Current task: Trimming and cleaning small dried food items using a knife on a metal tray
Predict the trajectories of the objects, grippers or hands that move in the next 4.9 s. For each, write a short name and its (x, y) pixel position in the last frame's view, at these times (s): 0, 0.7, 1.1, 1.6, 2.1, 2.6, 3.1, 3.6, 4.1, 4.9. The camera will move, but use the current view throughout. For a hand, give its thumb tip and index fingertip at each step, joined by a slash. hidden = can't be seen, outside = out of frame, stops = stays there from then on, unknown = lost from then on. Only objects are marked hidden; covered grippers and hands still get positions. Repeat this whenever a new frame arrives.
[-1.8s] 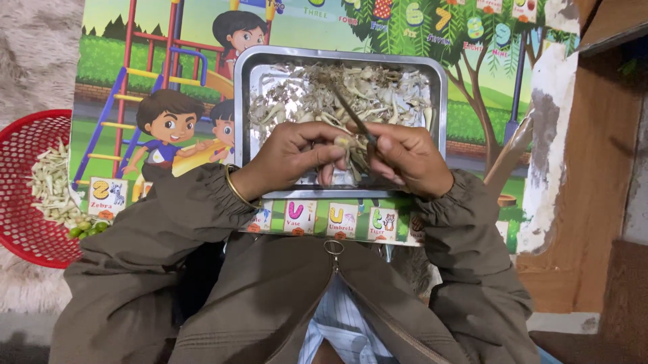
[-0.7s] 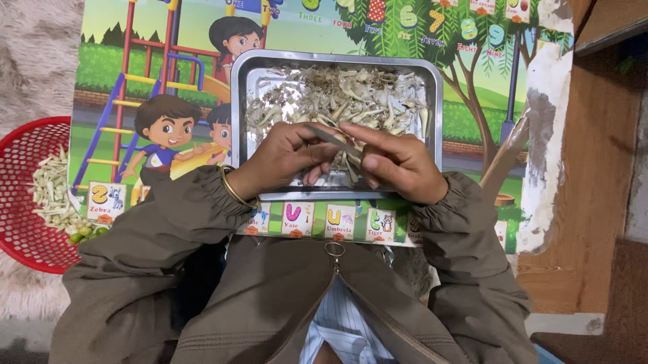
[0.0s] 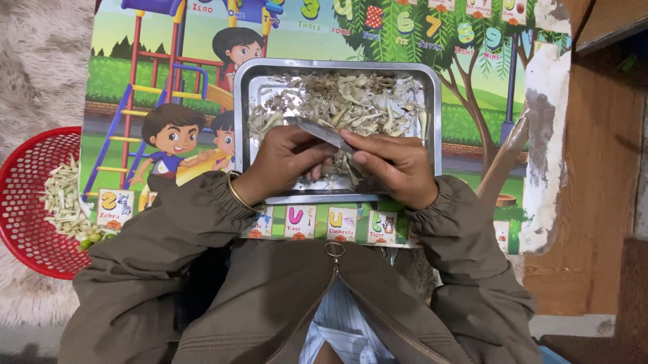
small knife: (338, 142) (341, 152) (342, 152) (334, 145) (353, 141) (336, 142) (351, 146) (345, 141) stops
left hand: (332, 152)/(339, 143) (333, 151)/(337, 136) (330, 148)/(337, 135) (331, 147)/(341, 134) (331, 145)/(346, 139) (333, 151)/(330, 132) (328, 154)/(341, 150) (330, 152)/(343, 146) (330, 147)/(343, 150) (333, 153)/(339, 141)
right hand: (355, 155)/(341, 133) (360, 163)/(341, 134) (364, 165)/(344, 137) (358, 158)/(342, 138) (374, 156)/(351, 130) (355, 152)/(339, 133) (370, 155)/(353, 143) (366, 154)/(343, 136) (372, 152)/(348, 135) (368, 152)/(352, 134)

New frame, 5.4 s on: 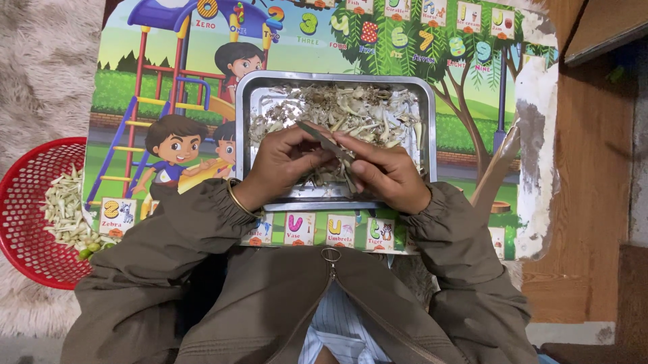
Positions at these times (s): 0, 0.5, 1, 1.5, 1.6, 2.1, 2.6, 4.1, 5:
small knife: (337, 151) (339, 150) (354, 145) (335, 154) (337, 153) (344, 147) (335, 146) (344, 138) (333, 141)
pale garlic clove: (329, 150) (329, 150) (326, 152) (324, 150) (326, 148) (328, 148) (329, 144) (323, 129) (326, 137)
left hand: (331, 156)/(332, 142) (331, 158)/(331, 144) (329, 161)/(335, 145) (326, 157)/(319, 133) (326, 155)/(319, 137) (329, 156)/(321, 141) (328, 151)/(327, 132) (310, 122)/(319, 121) (326, 147)/(328, 135)
right hand: (355, 164)/(338, 137) (360, 163)/(341, 146) (368, 152)/(351, 134) (356, 166)/(334, 146) (356, 169)/(333, 145) (364, 157)/(342, 140) (353, 161)/(337, 141) (357, 154)/(340, 131) (355, 152)/(339, 127)

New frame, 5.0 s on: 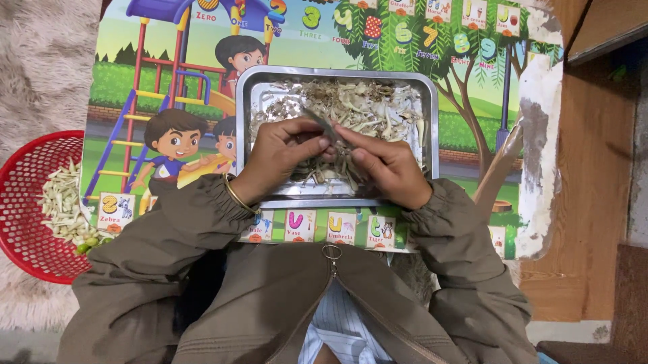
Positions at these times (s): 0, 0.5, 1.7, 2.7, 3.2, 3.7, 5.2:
small knife: (335, 139) (334, 141) (333, 139) (336, 137) (345, 143) (331, 141) (343, 154)
pale garlic clove: (328, 134) hidden hidden (294, 102) (325, 127) hidden (331, 128)
left hand: (328, 144)/(330, 132) (326, 142)/(324, 126) (328, 144)/(327, 130) (306, 110)/(304, 90) (327, 140)/(317, 101) (324, 145)/(323, 132) (317, 138)/(335, 124)
right hand: (357, 150)/(341, 125) (351, 153)/(335, 129) (354, 156)/(337, 136) (351, 154)/(339, 120) (363, 156)/(357, 110) (349, 158)/(338, 136) (357, 163)/(354, 107)

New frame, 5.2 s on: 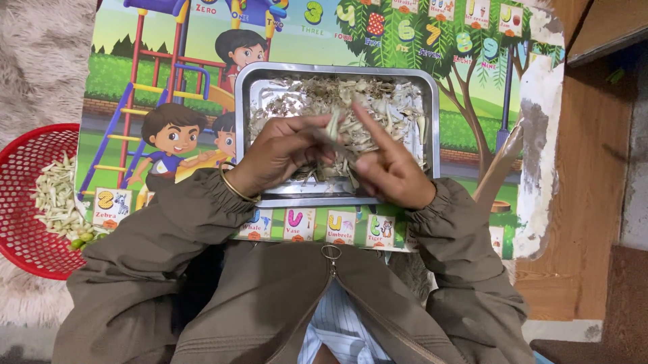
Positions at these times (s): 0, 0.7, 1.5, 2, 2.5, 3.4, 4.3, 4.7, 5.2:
small knife: (345, 153) (349, 146) (341, 152) (372, 116) (344, 151) (365, 126) (360, 132) (335, 141) (335, 160)
pale garlic clove: (333, 125) (336, 132) (339, 134) (330, 127) (334, 127) (327, 126) (325, 122) (329, 124) (319, 126)
left hand: (319, 136)/(336, 122) (327, 142)/(336, 124) (328, 149)/(334, 138) (323, 138)/(329, 123) (319, 135)/(333, 121) (320, 135)/(326, 123) (317, 128)/(323, 117) (327, 143)/(333, 131) (312, 122)/(320, 113)
right hand: (359, 162)/(357, 105) (362, 159)/(350, 118) (354, 166)/(343, 127) (388, 140)/(373, 105) (358, 165)/(348, 122) (379, 146)/(364, 112) (374, 148)/(359, 115) (354, 155)/(336, 134) (360, 172)/(343, 156)

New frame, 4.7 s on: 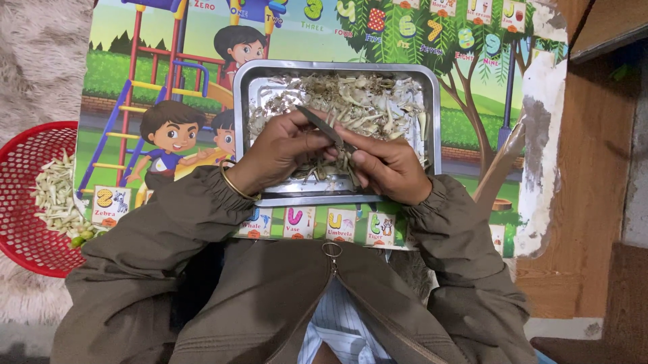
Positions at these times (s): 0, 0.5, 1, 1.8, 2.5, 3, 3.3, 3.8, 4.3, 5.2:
small knife: (336, 139) (336, 158) (346, 151) (344, 143) (336, 148) (375, 105) (380, 111) (345, 140) (373, 118) (338, 141)
pale garlic clove: (330, 121) (319, 123) (311, 105) (331, 128) (328, 129) (329, 129) (331, 130) (332, 130) (330, 127) (331, 123)
left hand: (328, 140)/(333, 129) (313, 120)/(321, 110) (305, 104)/(316, 89) (325, 141)/(338, 126) (320, 144)/(335, 127) (327, 139)/(339, 120) (329, 138)/(336, 117) (328, 140)/(335, 121) (331, 140)/(332, 117) (327, 139)/(323, 117)
right hand: (355, 153)/(337, 131) (361, 170)/(343, 154) (366, 165)/(345, 145) (357, 158)/(343, 116) (349, 161)/(339, 120) (387, 136)/(381, 95) (389, 136)/(382, 99) (355, 154)/(349, 109) (381, 135)/(376, 96) (349, 154)/(346, 110)

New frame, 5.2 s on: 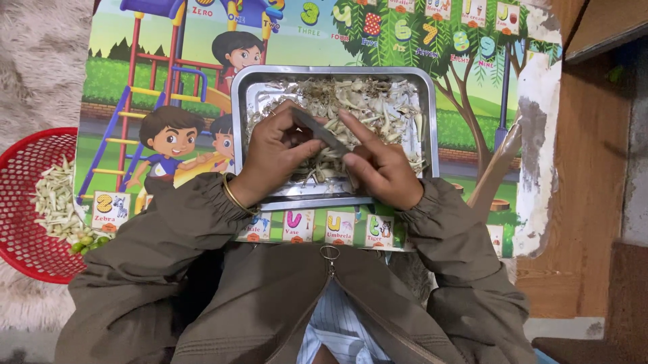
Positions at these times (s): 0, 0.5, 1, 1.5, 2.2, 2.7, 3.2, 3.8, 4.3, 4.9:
small knife: (335, 144) (365, 118) (340, 156) (359, 135) (390, 118) (348, 138) (357, 136) (335, 142) (369, 117) (336, 143)
pale garlic clove: (328, 125) (323, 126) (338, 140) (329, 146) (332, 137) (328, 133) (328, 132) (328, 131) (328, 129) (335, 130)
left hand: (325, 141)/(320, 120) (322, 136)/(324, 121) (319, 147)/(341, 140) (318, 137)/(343, 140) (328, 145)/(334, 130) (327, 141)/(332, 125) (329, 142)/(328, 124) stops
right hand: (347, 156)/(343, 113) (379, 144)/(368, 107) (356, 168)/(344, 128) (372, 156)/(358, 120) (399, 133)/(391, 92) (359, 154)/(355, 118) (365, 147)/(351, 114) (351, 158)/(346, 114) (379, 141)/(371, 105) (351, 161)/(340, 132)

